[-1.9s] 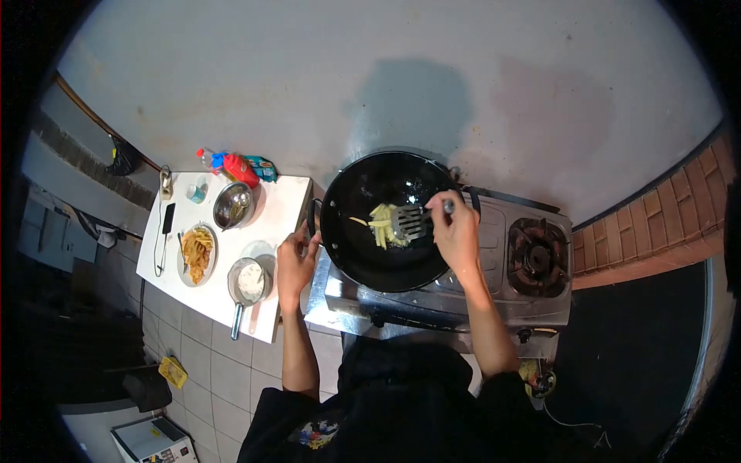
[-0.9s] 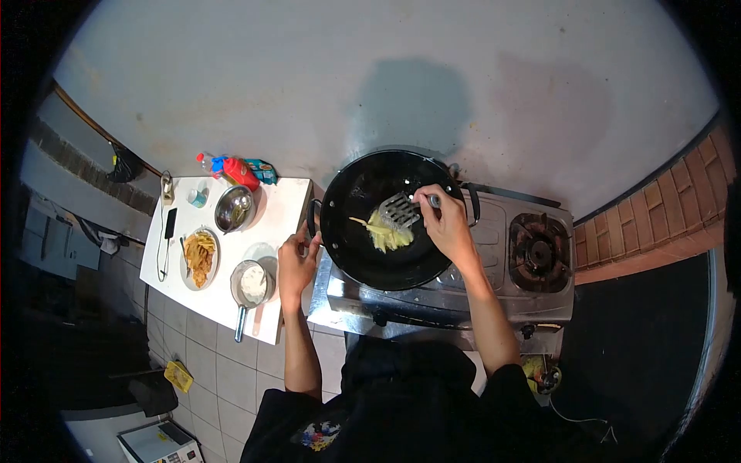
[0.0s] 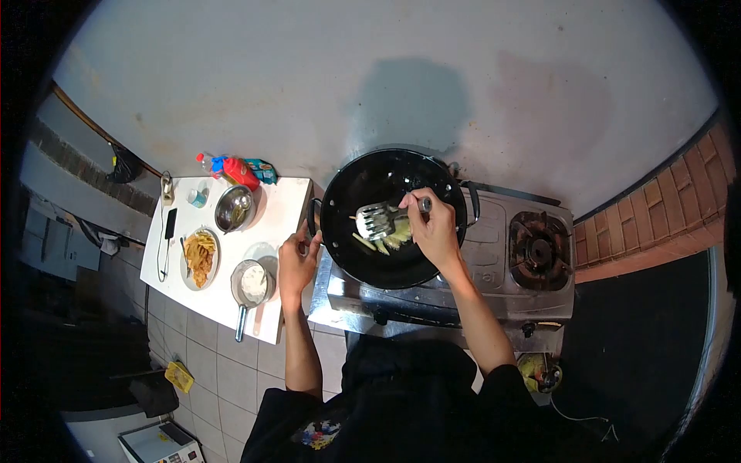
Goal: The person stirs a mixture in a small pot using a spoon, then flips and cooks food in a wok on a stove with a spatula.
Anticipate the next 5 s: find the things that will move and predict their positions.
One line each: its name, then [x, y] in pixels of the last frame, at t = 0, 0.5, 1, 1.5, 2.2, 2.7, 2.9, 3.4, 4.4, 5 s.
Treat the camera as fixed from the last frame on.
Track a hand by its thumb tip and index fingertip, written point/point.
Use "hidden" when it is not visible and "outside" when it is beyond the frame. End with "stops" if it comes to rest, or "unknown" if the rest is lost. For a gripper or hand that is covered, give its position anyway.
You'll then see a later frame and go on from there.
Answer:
slotted metal spatula: [388, 216] [389, 230] [392, 212] [399, 210] [404, 200] [413, 219] [413, 226] [420, 231] [408, 225] [406, 224]
right hand: [406, 202]/[409, 203] [408, 207]/[412, 211] [409, 192]/[414, 197] [413, 188]/[418, 194] [426, 182]/[429, 189] [456, 195]/[448, 205] [449, 201]/[443, 211] [455, 212]/[449, 220] [426, 210]/[424, 214] [439, 202]/[434, 213]

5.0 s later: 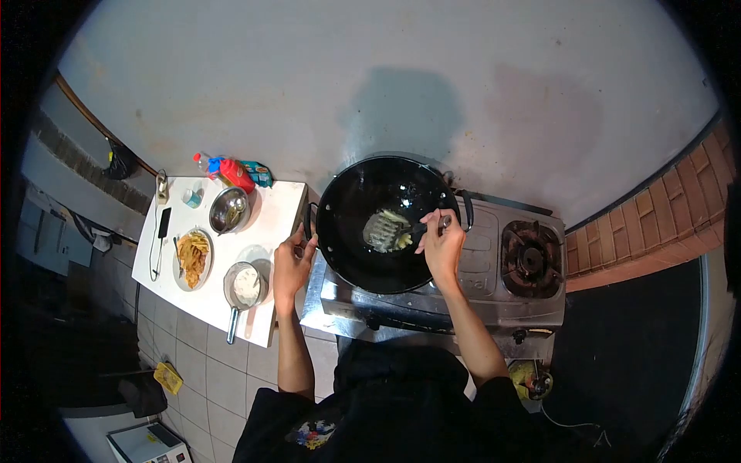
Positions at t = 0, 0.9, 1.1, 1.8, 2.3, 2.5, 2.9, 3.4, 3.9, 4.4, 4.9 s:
slotted metal spatula: [401, 230] [419, 234] [412, 241] [412, 240] [415, 242] [410, 244] [409, 230] [398, 232] [399, 232] [401, 227] [421, 229]
right hand: [434, 209]/[429, 220] [468, 220]/[461, 230] [456, 227]/[450, 237] [458, 227]/[452, 238] [465, 224]/[453, 237] [459, 225]/[447, 239] [443, 214]/[437, 227] [422, 222]/[426, 233] [417, 221]/[424, 229] [421, 219]/[424, 218] [439, 229]/[440, 227]

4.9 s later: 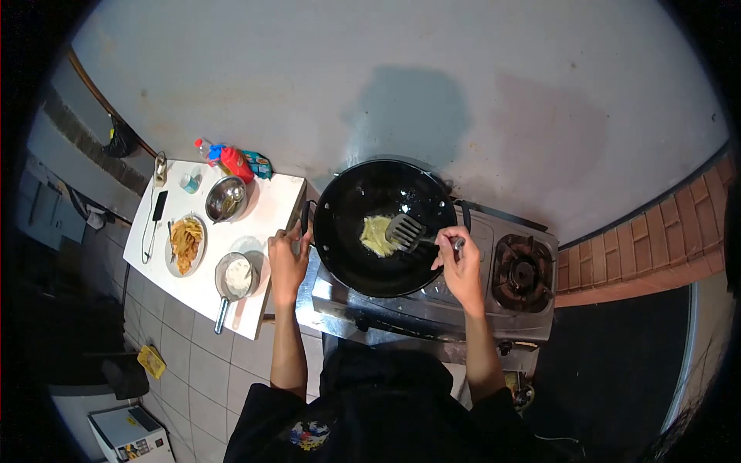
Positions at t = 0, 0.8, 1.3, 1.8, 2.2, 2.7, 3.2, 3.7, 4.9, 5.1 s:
slotted metal spatula: [419, 237] [395, 242] [388, 235] [388, 235] [397, 233] [393, 237] [400, 243] [401, 250] [398, 236] [396, 240]
right hand: [438, 238]/[439, 237] [423, 238]/[426, 239] [425, 242]/[427, 240] [415, 240]/[418, 240] [430, 238]/[430, 239] [422, 240]/[423, 243] [435, 248]/[436, 251] [432, 251]/[432, 255] [419, 244]/[423, 245] [423, 242]/[425, 245]

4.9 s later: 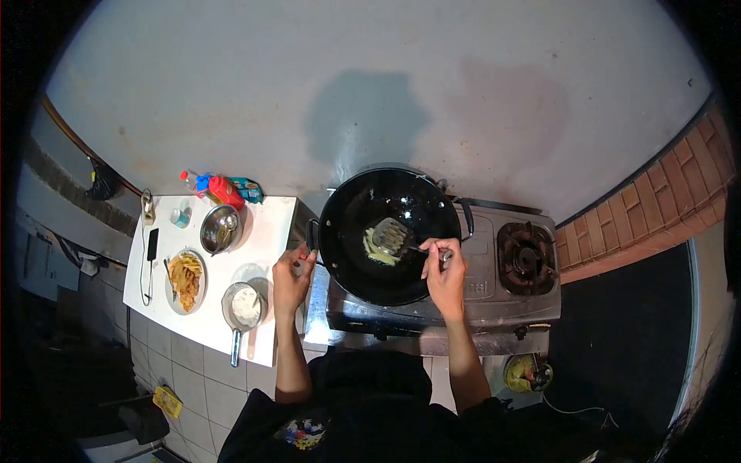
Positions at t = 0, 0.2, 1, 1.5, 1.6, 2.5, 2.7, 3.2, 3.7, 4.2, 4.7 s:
slotted metal spatula: [406, 243] [404, 247] [401, 244] [403, 243] [403, 244] [415, 259] [412, 257] [431, 252] [413, 245] stops
right hand: [428, 248]/[432, 248] [430, 245]/[433, 247] [422, 249]/[426, 249] [430, 244]/[434, 246] [430, 244]/[434, 247] [449, 253]/[449, 258] [442, 251]/[443, 256] [447, 239]/[456, 242] [421, 218]/[430, 218] [426, 220]/[434, 224] [434, 219]/[439, 224]

